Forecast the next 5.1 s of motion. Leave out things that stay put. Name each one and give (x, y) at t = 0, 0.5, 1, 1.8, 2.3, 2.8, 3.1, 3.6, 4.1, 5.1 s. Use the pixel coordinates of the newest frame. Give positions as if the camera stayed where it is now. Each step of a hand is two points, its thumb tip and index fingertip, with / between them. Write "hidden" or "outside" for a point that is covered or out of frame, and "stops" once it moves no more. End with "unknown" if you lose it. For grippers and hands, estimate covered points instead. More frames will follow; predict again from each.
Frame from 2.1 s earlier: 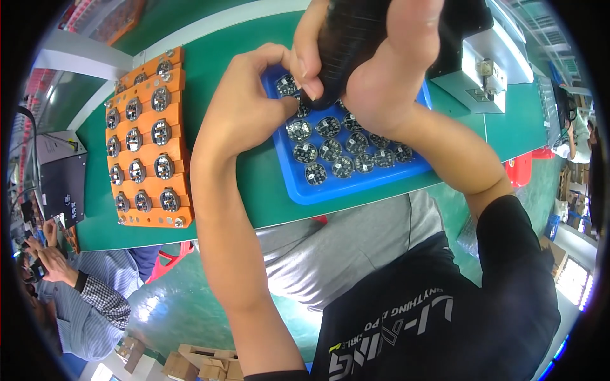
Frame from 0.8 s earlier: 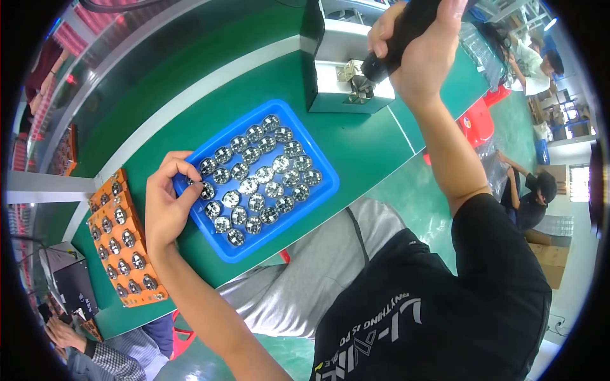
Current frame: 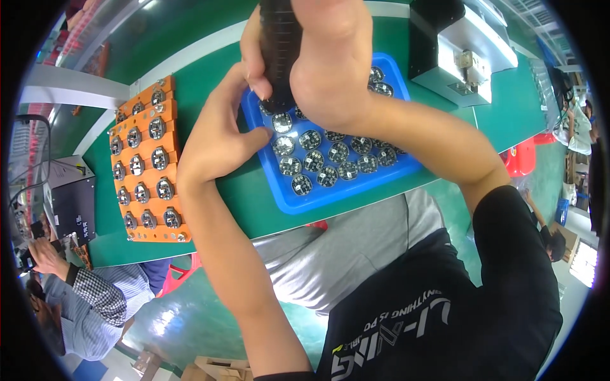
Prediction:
black electric screwdriver: (281, 36) (263, 30) outside (193, 9) outside (501, 68) (519, 105) (544, 74) (540, 63) (415, 6)
left hand: (264, 135)/(267, 77) (273, 133)/(268, 79) (273, 134)/(268, 100) (273, 122)/(269, 92) (275, 126)/(268, 85) (278, 102)/(278, 73) (264, 62)/(273, 74) (357, 57)/(348, 59) (352, 70)/(347, 64) (355, 96)/(360, 87)
right hand: outside outside (225, 21)/outside (181, 73)/(181, 29) (209, 33)/(216, 8) (559, 102)/(481, 13) (557, 120)/(505, 56) (583, 114)/(535, 36) unknown

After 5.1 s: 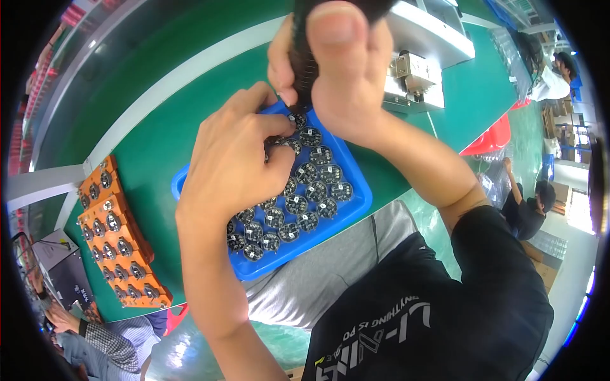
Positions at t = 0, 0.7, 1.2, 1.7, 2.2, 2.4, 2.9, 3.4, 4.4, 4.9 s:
black electric screwdriver: (307, 33) (373, 33) (383, 37) (402, 59) (395, 64) (399, 65) (397, 62) (401, 60) (392, 59) (393, 57)
orange fixture board with round parts: (119, 259) (162, 267) (160, 258) (158, 275) (157, 266) (163, 267) (154, 266) (111, 219) (121, 215) (119, 220)
left hand: (279, 145)/(286, 129) (158, 342)/(151, 328) (156, 329)/(146, 322) (199, 279)/(125, 303) (196, 267)/(125, 285) (206, 271)/(129, 286) (192, 270)/(113, 280) (122, 206)/(74, 233) (67, 181)/(85, 207) (69, 191)/(88, 199)
right hand: (289, 30)/(300, 18) (416, 29)/outside (423, 24)/outside (445, 67)/(364, 14) (430, 72)/(356, 19) (429, 79)/(360, 23) (414, 74)/(352, 26) (414, 81)/(354, 31) (411, 75)/(348, 28) (413, 78)/(347, 30)

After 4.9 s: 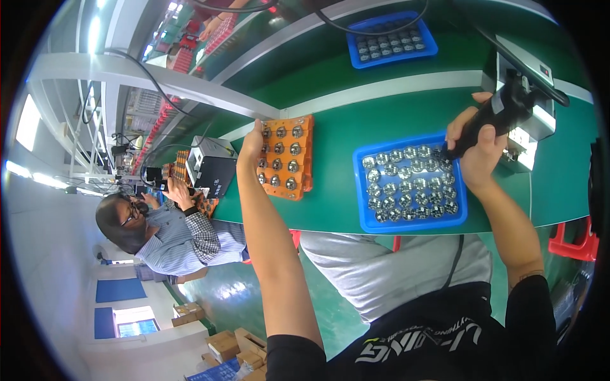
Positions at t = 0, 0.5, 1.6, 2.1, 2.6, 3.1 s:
black electric screwdriver: (491, 116) (491, 116) (356, 82) (382, 89) (442, 104) (449, 115)
orange fixture board with round parts: (282, 157) (295, 158) (295, 153) (295, 136) (294, 134) (289, 131)
orange fixture board with round parts: (307, 157) (307, 157) (320, 172) (320, 151) (320, 148) (323, 137)
left hand: (258, 116)/(267, 130) (272, 114)/(277, 128) (329, 177)/(276, 192) (314, 167)/(269, 160) (315, 158)/(268, 166) (310, 150)/(271, 162)
right hand: (491, 129)/(474, 93) (488, 127)/(471, 92) (335, 90)/(340, 78) (361, 98)/(366, 83) (420, 115)/(418, 91) (428, 123)/(427, 100)

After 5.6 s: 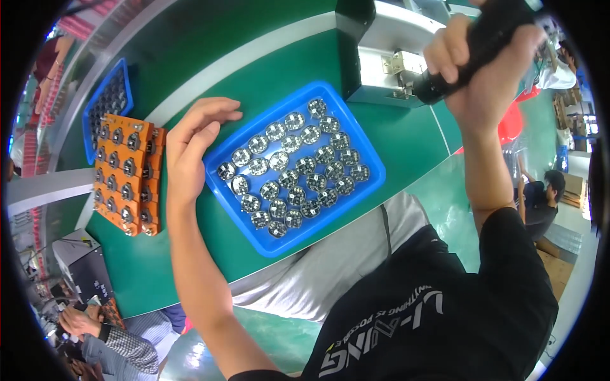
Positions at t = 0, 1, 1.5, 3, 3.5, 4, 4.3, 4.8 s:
black electric screwdriver: (481, 43) (329, 51) (346, 44) (289, 53) (398, 34) (497, 41) (488, 40) (400, 28)
left hand: (215, 124)/(235, 109) (248, 166)/(262, 135) (265, 170)/(279, 119) (276, 165)/(284, 128) (279, 165)/(285, 127) (274, 166)/(282, 126) (273, 168)/(284, 128) (284, 166)/(292, 114)
right hand: (541, 24)/outside (485, 65)/outside outside outside/(272, 13) outside unknown

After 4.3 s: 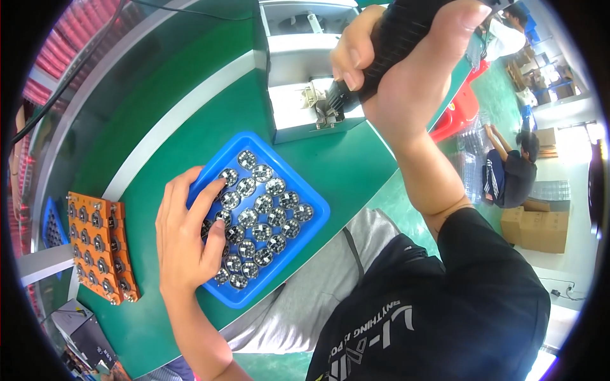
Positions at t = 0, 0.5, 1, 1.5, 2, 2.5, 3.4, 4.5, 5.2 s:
black electric screwdriver: (398, 38) (281, 70) (238, 77) (239, 61) (403, 36) (375, 55) (182, 140) (411, 35) (216, 119)
left hand: (218, 225)/(219, 186) (227, 223)/(222, 172) (240, 209)/(241, 165) (251, 198)/(248, 162) (240, 211)/(239, 164) (220, 211)/(218, 159) (212, 217)/(217, 184) (177, 209)/(190, 190) (195, 221)/(206, 197)
right hand: (492, 11)/outside (378, 14)/(271, 14) (228, 88)/(235, 76) (191, 121)/(206, 75) (524, 70)/outside (492, 25)/outside (156, 94)/(175, 122) (513, 23)/outside (373, 7)/(152, 51)

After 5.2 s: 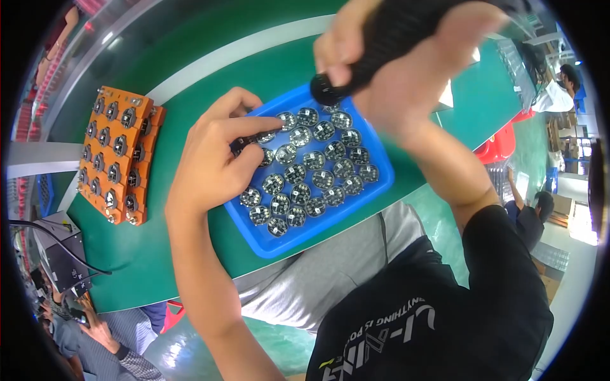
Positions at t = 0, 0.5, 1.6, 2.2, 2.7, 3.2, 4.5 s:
black electric screwdriver: (396, 33) (348, 36) (501, 43) (507, 59) (341, 36) (319, 45) (496, 57)
left hand: (252, 148)/(272, 127) (260, 146)/(275, 125) (266, 151)/(275, 127) (259, 149)/(277, 120) (255, 142)/(278, 121) (257, 140)/(276, 124) (226, 156)/(250, 121)
right hand: (539, 40)/outside outside (555, 53)/outside unknown

